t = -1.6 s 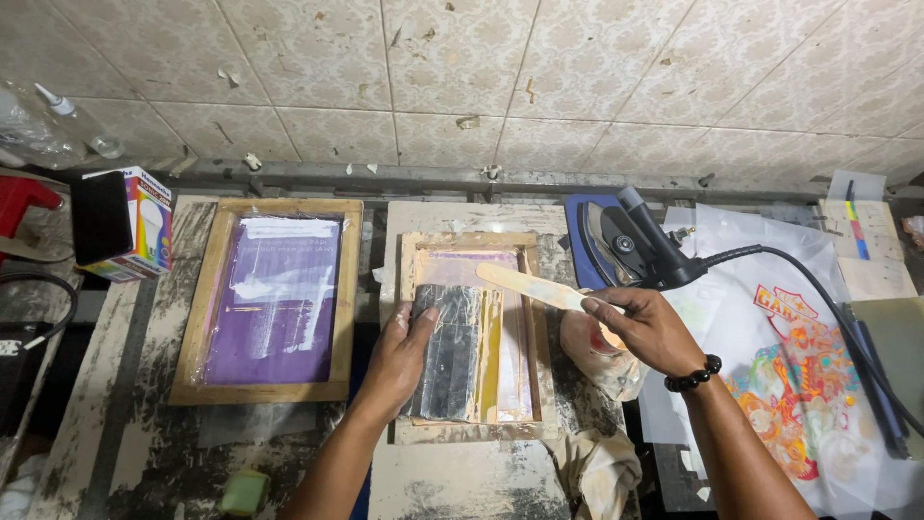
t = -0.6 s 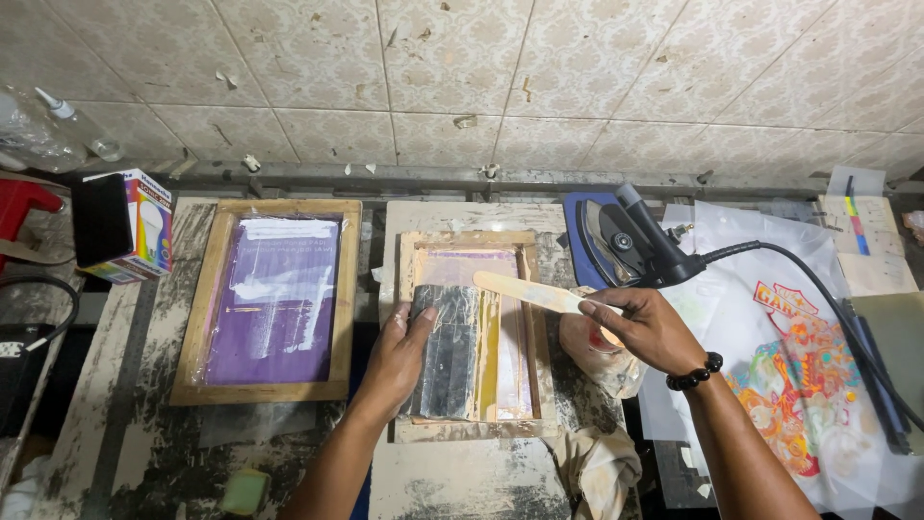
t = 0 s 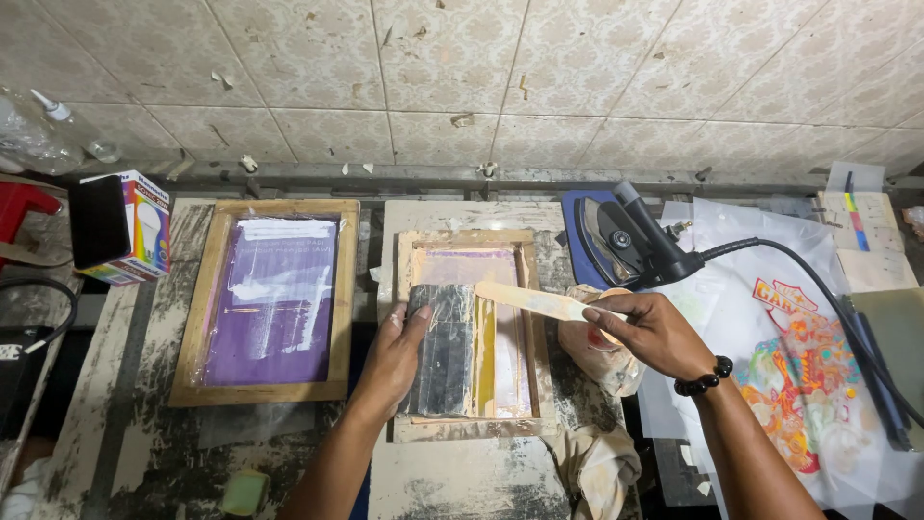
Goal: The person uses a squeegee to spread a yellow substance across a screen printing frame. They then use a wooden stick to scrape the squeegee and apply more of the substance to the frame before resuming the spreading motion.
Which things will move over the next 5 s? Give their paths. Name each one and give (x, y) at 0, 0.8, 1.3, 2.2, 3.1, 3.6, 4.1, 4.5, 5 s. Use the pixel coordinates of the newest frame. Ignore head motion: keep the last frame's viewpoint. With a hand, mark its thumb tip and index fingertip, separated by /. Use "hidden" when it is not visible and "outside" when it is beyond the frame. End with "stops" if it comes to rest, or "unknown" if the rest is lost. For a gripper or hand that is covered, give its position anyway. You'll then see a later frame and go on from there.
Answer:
metal-handled squeegee: (449, 351) (442, 350) (437, 342) (439, 322) (450, 332) stops
flat wooden stick: (546, 303) (543, 336) (544, 372) (594, 309) (582, 324) (580, 395) (573, 404) stops
left hand: (421, 314)/(424, 311) (416, 309)/(405, 308) (410, 300)/(391, 297) (440, 333)/(422, 312) (422, 353)/(432, 364) (434, 352)/(428, 356) (417, 352)/(425, 358) stops
right hand: (582, 308)/(568, 307) (595, 346)/(579, 340) (594, 380)/(584, 390) (653, 341)/(656, 371) (632, 355)/(615, 332) (641, 407)/(633, 401) (641, 411)/(628, 406) stops

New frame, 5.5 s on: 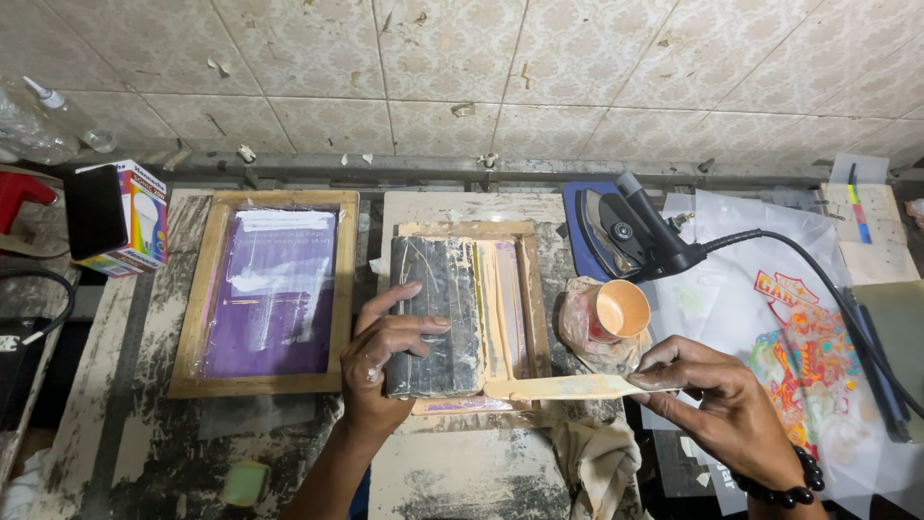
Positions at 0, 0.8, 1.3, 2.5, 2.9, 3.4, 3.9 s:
metal-handled squeegee: (448, 318) (454, 328) (454, 340) (371, 366) (369, 366) (377, 368) (381, 367)
flat wooden stick: (575, 387) (576, 357) (578, 321) (487, 296) (479, 303) (481, 316) (492, 320)
left hand: (396, 350)/(426, 352) (421, 367)/(429, 368) (433, 400)/(431, 395) (343, 411)/(339, 417) (349, 409)/(336, 415) (348, 408)/(347, 413) (353, 406)/(350, 414)
right hand: (644, 398)/(628, 382) (643, 375)/(630, 358) (645, 339)/(636, 327) (514, 340)/(507, 318) (495, 342)/(495, 331) (510, 343)/(502, 371) (526, 375)/(518, 355)

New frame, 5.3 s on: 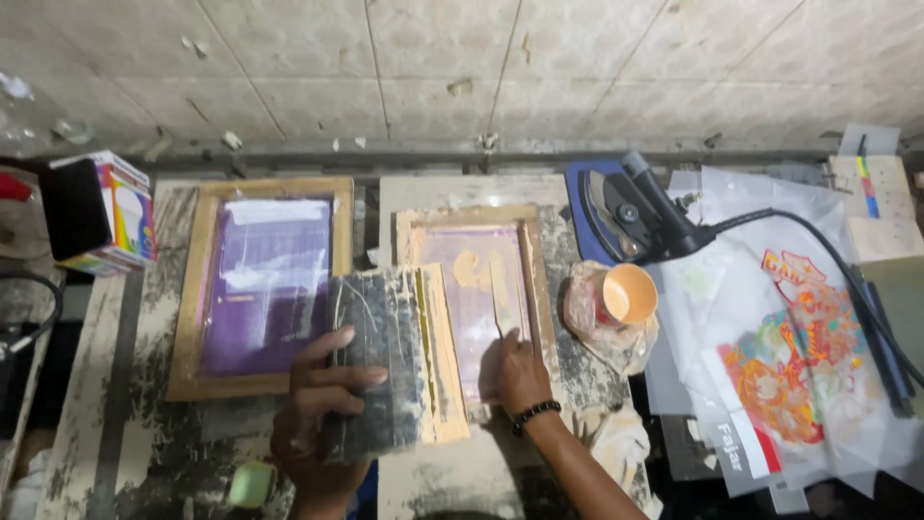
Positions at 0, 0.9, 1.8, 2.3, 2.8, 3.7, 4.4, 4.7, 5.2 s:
metal-handled squeegee: (393, 361) (383, 372) (389, 365) (417, 375) (432, 380) (428, 379) (431, 377) (422, 369) (411, 358)
flat wooden stick: (501, 296) (450, 296) (539, 347) (565, 308) (549, 295) (551, 315) (553, 346) (551, 379) (592, 400)
left hand: (382, 414)/(360, 410) (367, 436)/(346, 421) (338, 434)/(356, 410) (377, 427)/(386, 421) (377, 435)/(407, 428) (369, 420)/(399, 423) (392, 408)/(401, 415) (391, 400)/(394, 407) (364, 379)/(373, 387)
right hand: (499, 371)/(516, 330) (461, 322)/(456, 361) (586, 381)/(563, 366) (616, 350)/(596, 333) (617, 315)/(591, 293) (619, 337)/(597, 322) (624, 368)/(597, 342) (628, 397)/(595, 370) (654, 415)/(627, 406)

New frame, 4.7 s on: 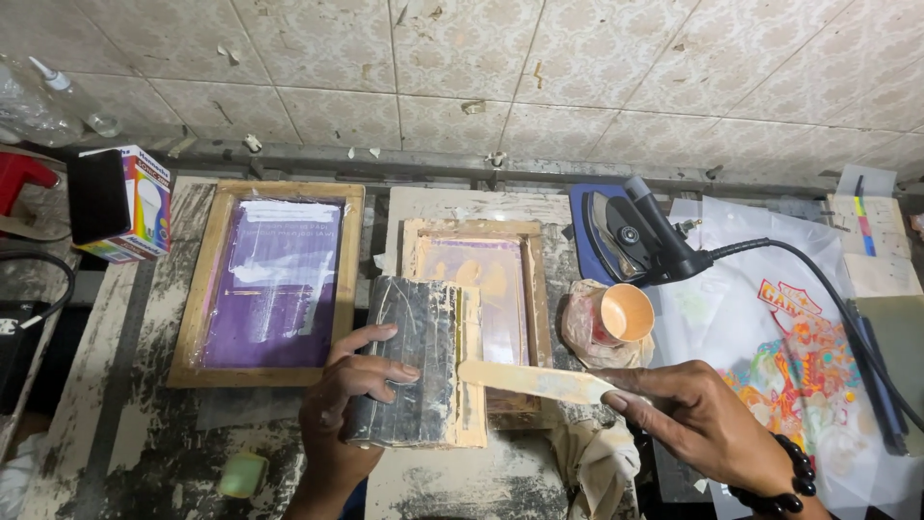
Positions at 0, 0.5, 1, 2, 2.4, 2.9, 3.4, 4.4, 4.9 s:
metal-handled squeegee: (419, 363) (408, 353) (395, 348) (349, 333) (352, 336) (367, 344) (390, 369) (376, 370) (376, 372)
flat wooden stick: (543, 383) (582, 407) (538, 311) (457, 303) (461, 331) (576, 353) (620, 346) (504, 308) (551, 346)
left hand: (387, 390)/(388, 398) (361, 370)/(369, 378) (371, 366)/(354, 375) (328, 361)/(309, 364) (338, 361)/(318, 364) (343, 362)/(335, 369) (371, 419)/(359, 389) (297, 401)/(338, 396) (312, 394)/(339, 395)
right hand: (616, 403)/(586, 376) (641, 424)/(616, 415) (583, 367)/(563, 348) (483, 345)/(471, 330) (481, 363)/(479, 368) (620, 394)/(597, 378) (664, 400)/(644, 381) (504, 359)/(508, 332) (567, 408)/(566, 379)

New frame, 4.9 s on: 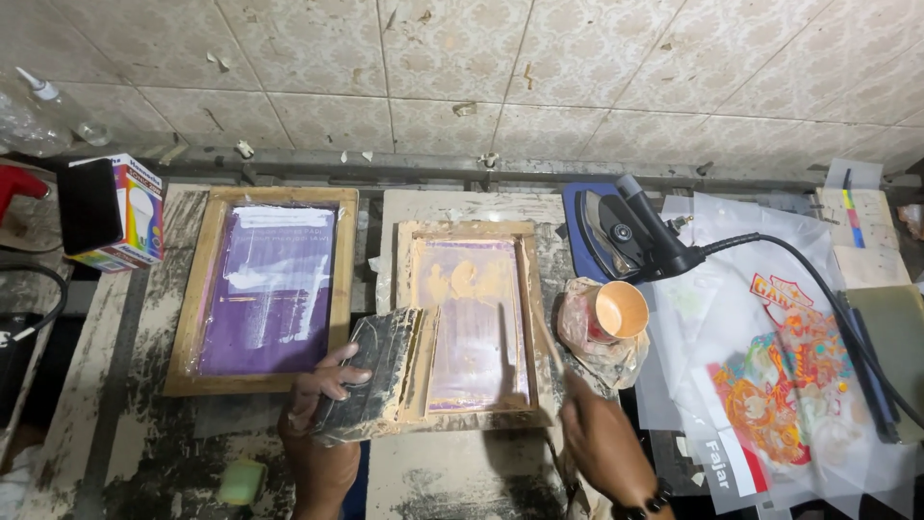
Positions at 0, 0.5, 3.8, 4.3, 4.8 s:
metal-handled squeegee: (375, 374) (432, 362) (478, 297) (453, 327) (458, 324)
flat wooden stick: (549, 344) (616, 319) (624, 328) stops
left hand: (312, 398)/(339, 399) (428, 388)/(391, 363) unknown
right hand: (566, 405)/(564, 376) (614, 339)/(645, 317) (505, 315)/(491, 300) (478, 344)/(473, 333) (475, 325)/(469, 318)

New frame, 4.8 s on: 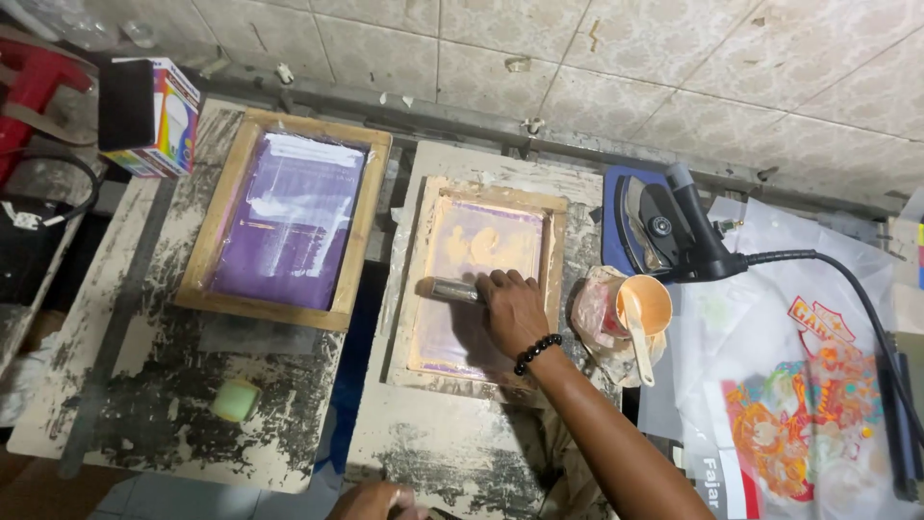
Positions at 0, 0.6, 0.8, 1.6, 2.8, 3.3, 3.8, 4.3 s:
metal-handled squeegee: (465, 292) (464, 290) (478, 268) (490, 232) (480, 237) (479, 251) (483, 234) (479, 248)
left hand: (427, 510)/outside (416, 293)/(419, 278) (422, 289)/(422, 272) (416, 268)/(426, 246) stops
right hand: (482, 296)/(477, 287) (489, 298)/(486, 298) (502, 293)/(501, 281) (508, 238)/(504, 243) (506, 242)/(503, 250) (497, 259)/(490, 260) (508, 235)/(507, 244) (495, 257)/(490, 262)

